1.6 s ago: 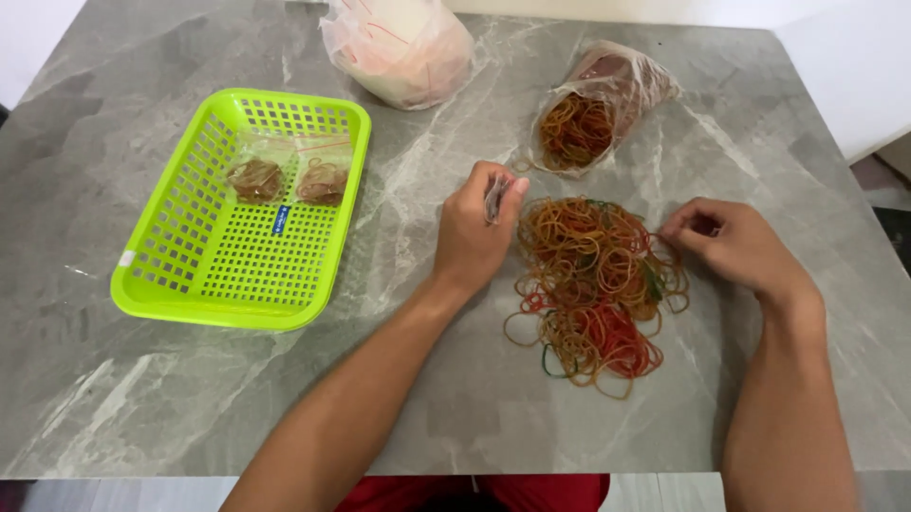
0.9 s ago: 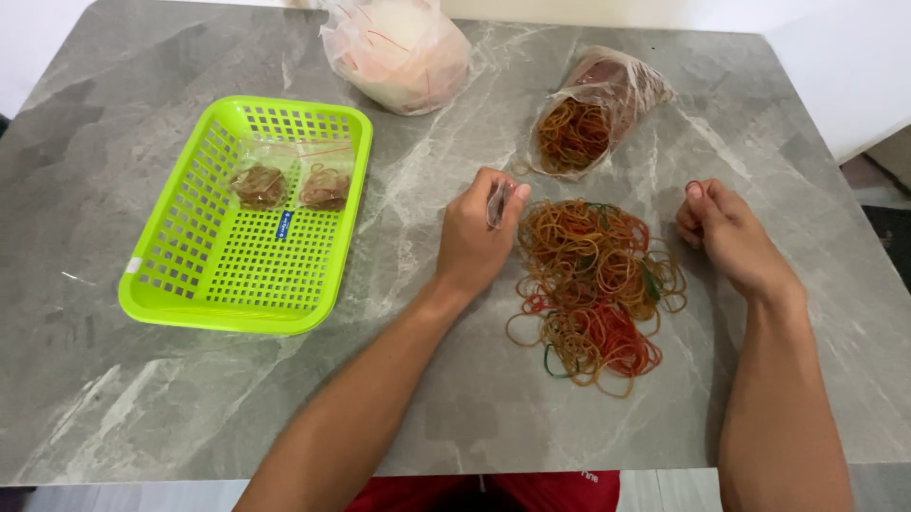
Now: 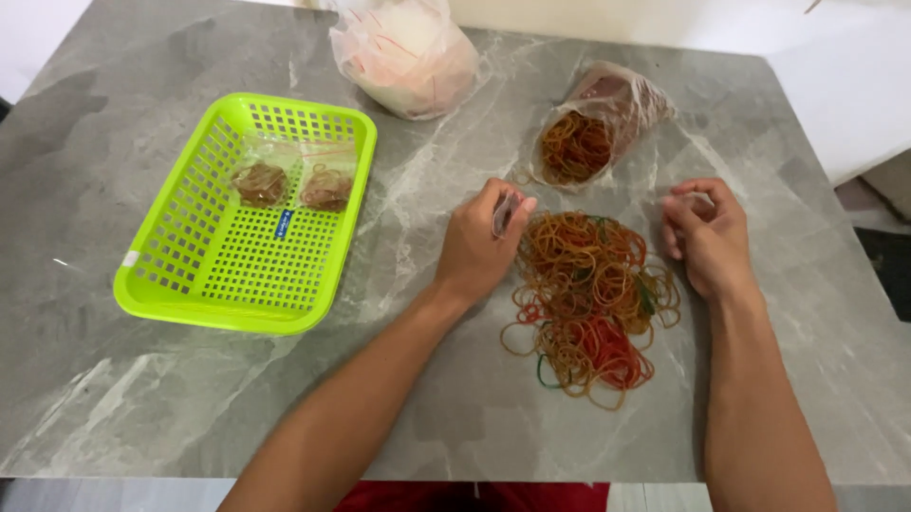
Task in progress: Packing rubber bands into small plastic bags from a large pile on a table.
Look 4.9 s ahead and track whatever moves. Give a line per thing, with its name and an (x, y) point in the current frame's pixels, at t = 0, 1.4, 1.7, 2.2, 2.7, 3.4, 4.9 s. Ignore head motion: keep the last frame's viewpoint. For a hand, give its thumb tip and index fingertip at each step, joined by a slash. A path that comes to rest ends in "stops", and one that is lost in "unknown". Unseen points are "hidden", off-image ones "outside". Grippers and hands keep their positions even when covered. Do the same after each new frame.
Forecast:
small clear zip bag of rubber bands: (503, 213) (512, 226) (524, 232) (533, 246) (533, 246) (529, 241) (510, 221)
left hand: (533, 199)/(518, 213) (552, 215)/(539, 227) (562, 226)/(558, 231) (564, 246)/(575, 233) (550, 251)/(539, 242) (540, 242)/(548, 228) (536, 220)/(527, 218)
right hand: (668, 201)/(680, 194) (559, 237)/(547, 231) (563, 230)/(564, 223) (572, 228)/(561, 221) (541, 256)/(540, 250) (532, 267)/(526, 252) (622, 201)/(610, 231)

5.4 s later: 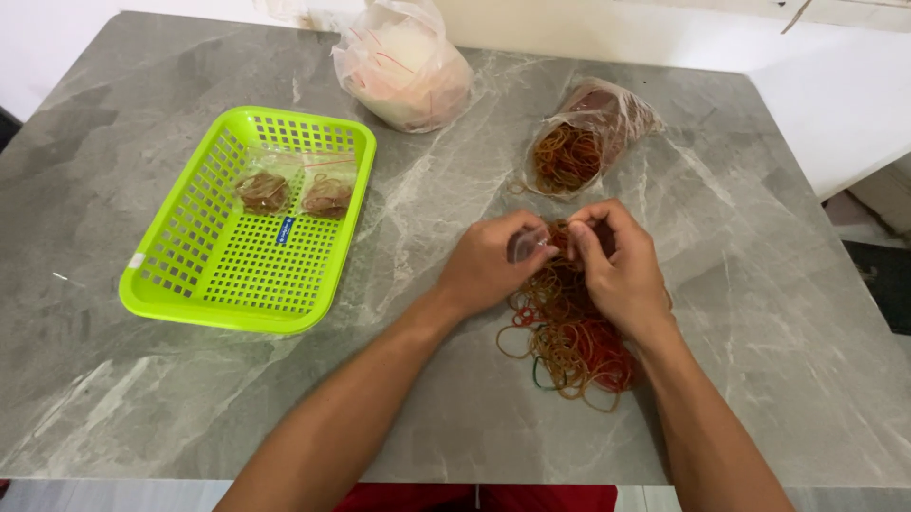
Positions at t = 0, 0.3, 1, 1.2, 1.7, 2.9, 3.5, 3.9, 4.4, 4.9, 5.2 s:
small clear zip bag of rubber bands: (527, 245) (532, 248) (531, 246) (533, 245) (542, 255) (535, 255) (531, 245) (539, 248) (554, 234) (563, 238) (559, 240)
left hand: (552, 249)/(545, 237) (549, 260)/(537, 243) (540, 252)/(549, 220) (550, 260)/(558, 226) (551, 270)/(572, 225) (553, 257)/(566, 234) (547, 245)/(558, 228) (566, 267)/(569, 218) (549, 237)/(547, 202) (545, 249)/(544, 190) (553, 255)/(547, 233)
right hand: (574, 223)/(570, 226) (551, 248)/(554, 242) (549, 273)/(538, 267) (557, 240)/(542, 231) (551, 261)/(554, 273) (549, 258)/(547, 262) (549, 253)/(548, 238) (556, 244)/(548, 252) (569, 229)/(573, 218) (588, 218)/(584, 209) (581, 222)/(575, 203)

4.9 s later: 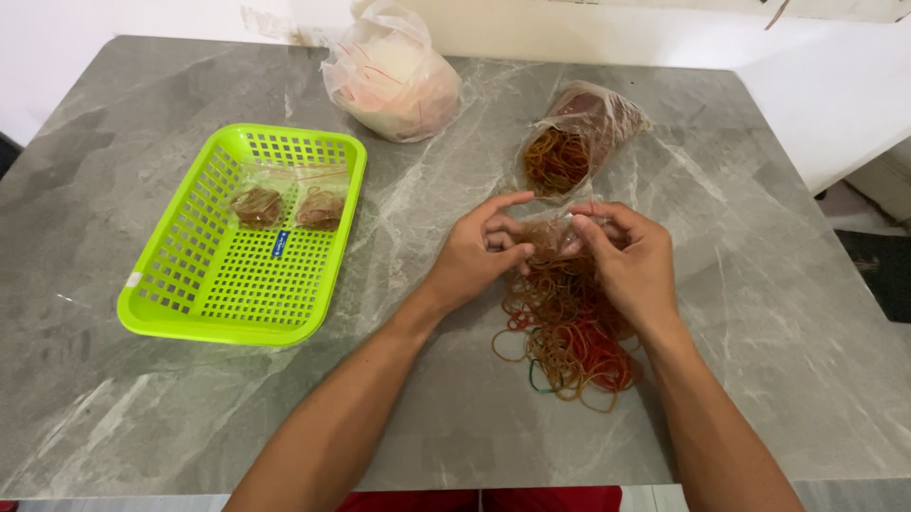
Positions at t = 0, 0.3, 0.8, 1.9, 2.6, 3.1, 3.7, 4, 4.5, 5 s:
small clear zip bag of rubber bands: (551, 239) (548, 241) (550, 234) (562, 261) (549, 266) (542, 267) (540, 268) (539, 265) (540, 259) (542, 240)
left hand: (534, 250)/(531, 192) (543, 256)/(537, 235) (544, 257)/(538, 223) (557, 263)/(552, 270) (546, 240)/(544, 239) (538, 233)/(537, 238) (537, 238)/(533, 241) (537, 235)/(536, 241) (539, 233)/(534, 237) (526, 228)/(523, 230)
right hand: (574, 218)/(570, 210) (567, 222)/(561, 204) (537, 241)/(558, 207) (558, 226)/(564, 220) (538, 253)/(540, 252) (541, 246)/(544, 238) (546, 242)/(546, 240) (541, 244)/(541, 241) (547, 242)/(551, 236) (540, 227)/(529, 234)

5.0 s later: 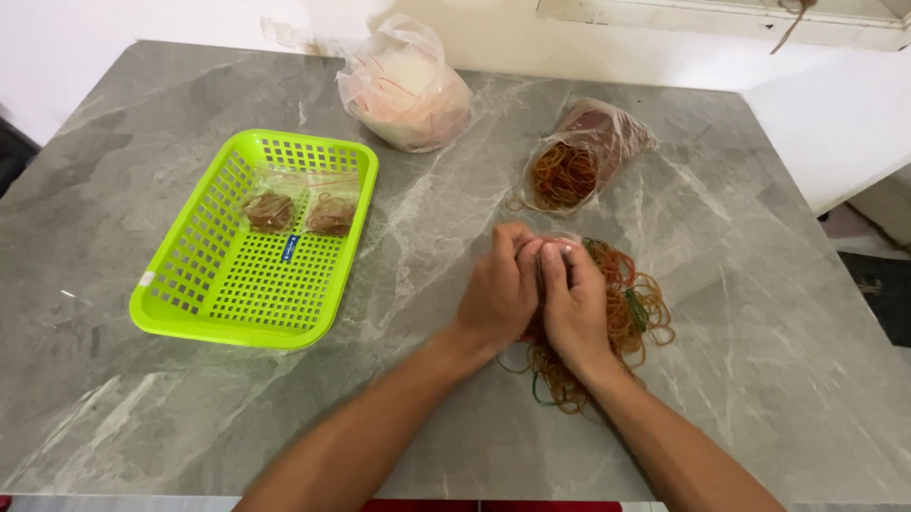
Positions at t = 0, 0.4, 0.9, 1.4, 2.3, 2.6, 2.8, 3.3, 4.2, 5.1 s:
small clear zip bag of rubber bands: (548, 253) (553, 259) (548, 251) (543, 257) (322, 205) (336, 201) (331, 194) (344, 207) (326, 204) (326, 204)
left hand: (533, 241)/(530, 242) (540, 240)/(535, 240) (531, 237)/(527, 235) (542, 233)/(535, 234) (321, 201)/(302, 202) (339, 240)/(359, 201) (353, 259)/(367, 195) (344, 251)/(372, 196) (568, 179)/(571, 173) (389, 96)/(406, 82)
right hand: (547, 241)/(536, 247) (565, 239)/(544, 262) (536, 241)/(521, 249) (549, 250)/(543, 267) (534, 275)/(545, 304) (540, 270)/(549, 302) (534, 272)/(555, 308) (530, 284)/(558, 314) (713, 203)/(689, 224) (678, 204)/(660, 230)

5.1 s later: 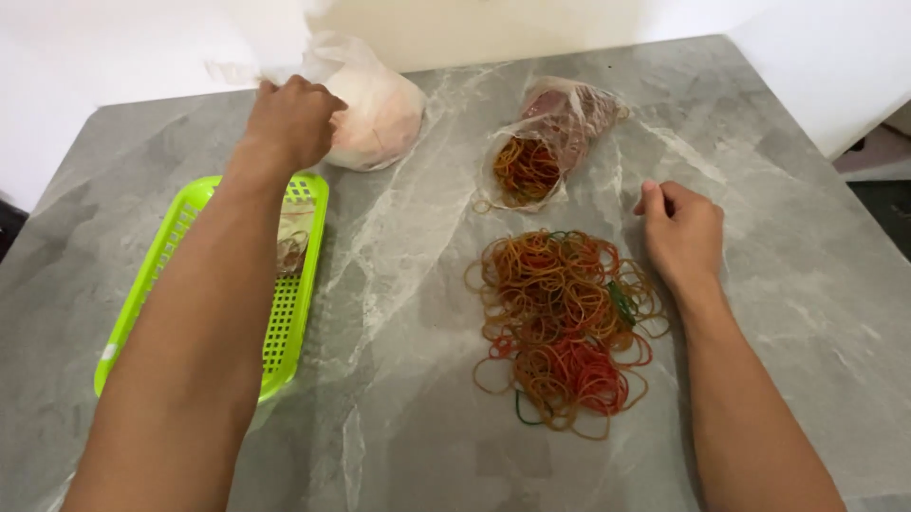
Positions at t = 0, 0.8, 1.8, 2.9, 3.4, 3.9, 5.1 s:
small clear zip bag: hidden hidden (462, 251) (468, 267) (472, 260) (481, 270) (462, 275)
left hand: (327, 125)/(344, 107) (342, 63)/(293, 64) (451, 272)/(456, 266) (467, 277)/(464, 270) (461, 279)/(459, 278) (470, 302)/(474, 245) (470, 292)/(471, 257)
right hand: (651, 186)/(637, 217) (645, 187)/(635, 220) (469, 267)/(458, 263) (473, 264)/(475, 260) (477, 266)/(469, 264) (495, 252)/(487, 247) (463, 290)/(462, 281)

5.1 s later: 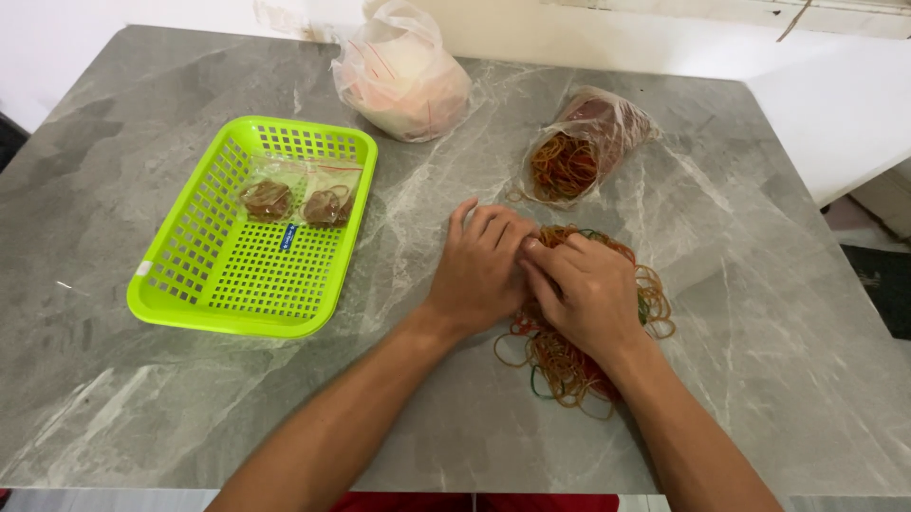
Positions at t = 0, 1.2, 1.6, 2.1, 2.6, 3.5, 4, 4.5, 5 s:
small clear zip bag: (525, 247) (514, 252) (507, 239) (514, 243) (518, 255) (509, 251) stops
left hand: (525, 265)/(535, 232) (529, 250)/(524, 244) (530, 244)/(515, 221) (534, 255)/(519, 235) (528, 259)/(524, 254) (522, 263)/(513, 251) stops
right hand: (527, 260)/(528, 252) (641, 218)/(635, 208) (597, 231)/(596, 228) (625, 215)/(617, 222) (527, 256)/(532, 247) (549, 276)/(513, 263) (596, 253)/(581, 245) (585, 248)/(580, 244) (575, 239)/(596, 241)

